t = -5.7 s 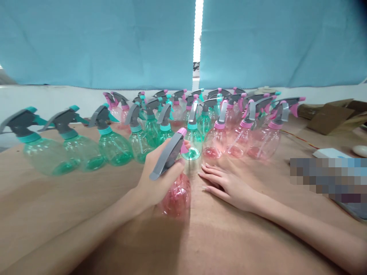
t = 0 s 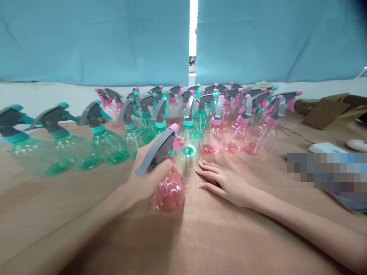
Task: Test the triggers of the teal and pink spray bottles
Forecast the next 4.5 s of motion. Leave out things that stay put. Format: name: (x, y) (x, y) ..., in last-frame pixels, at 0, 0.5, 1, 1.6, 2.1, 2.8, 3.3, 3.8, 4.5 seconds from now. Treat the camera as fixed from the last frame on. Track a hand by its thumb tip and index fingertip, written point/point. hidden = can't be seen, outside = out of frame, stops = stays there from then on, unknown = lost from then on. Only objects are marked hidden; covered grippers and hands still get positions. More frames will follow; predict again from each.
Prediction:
pink spray bottle with grey head: hidden hidden (165, 176) (163, 175) (189, 181) (253, 196) hidden (335, 115) (317, 121)
right hand: (203, 187)/(195, 172) (203, 187)/(194, 172) (203, 187)/(195, 172) (201, 188)/(194, 173) (193, 220)/(188, 193) (243, 214)/(234, 201) (268, 197)/(265, 157) (300, 135)/(309, 117) (287, 138)/(286, 122)

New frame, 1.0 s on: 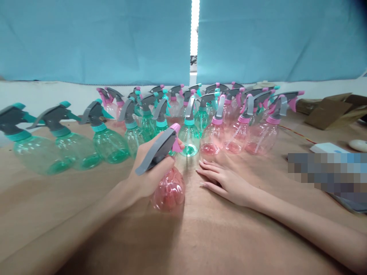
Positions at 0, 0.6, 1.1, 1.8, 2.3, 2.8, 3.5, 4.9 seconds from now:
pink spray bottle with grey head: (167, 174) (166, 173) (185, 174) (213, 175) (291, 170) (311, 121) (295, 127) (295, 139)
right hand: (204, 186)/(196, 171) (202, 187)/(194, 172) (193, 219)/(189, 192) (244, 214)/(234, 201) (269, 197)/(266, 157) (302, 134)/(310, 117) (288, 138)/(288, 122) unknown

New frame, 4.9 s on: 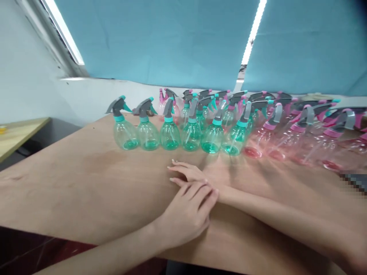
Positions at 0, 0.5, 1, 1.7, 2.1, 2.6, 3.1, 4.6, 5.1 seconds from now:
teal spray bottle with grey head: (123, 128) (123, 128) (123, 128) (123, 128) (128, 133) (147, 171) (210, 169) (216, 165) (221, 165)
left hand: (206, 207)/(217, 194) (174, 181)/(182, 170) (142, 164)/(141, 157) (129, 153)/(129, 145) (107, 158)/(111, 155) (140, 158)/(126, 134) (229, 153)/(237, 136) (245, 146)/(247, 144) (253, 147)/(257, 137)

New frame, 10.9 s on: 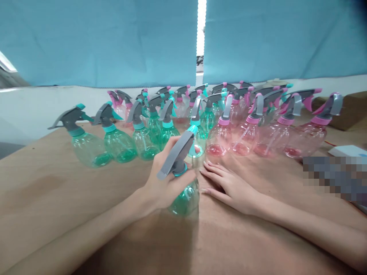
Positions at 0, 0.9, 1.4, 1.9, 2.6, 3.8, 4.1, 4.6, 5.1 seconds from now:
left hand: (190, 171)/(195, 149) (192, 166)/(194, 138) (195, 165)/(196, 139) (195, 165)/(197, 138) (194, 165)/(198, 139) (194, 166)/(198, 140) (196, 164)/(196, 139) (195, 165)/(195, 138) unknown

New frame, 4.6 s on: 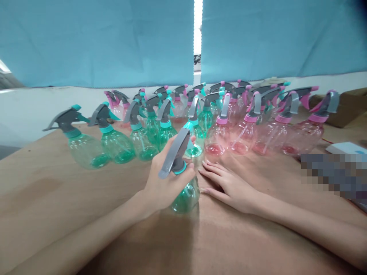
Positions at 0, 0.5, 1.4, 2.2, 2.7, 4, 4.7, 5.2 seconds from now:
teal spray bottle with grey head: (181, 175) (181, 175) (181, 175) (182, 175) (182, 180) (22, 188) (56, 154) (50, 156)

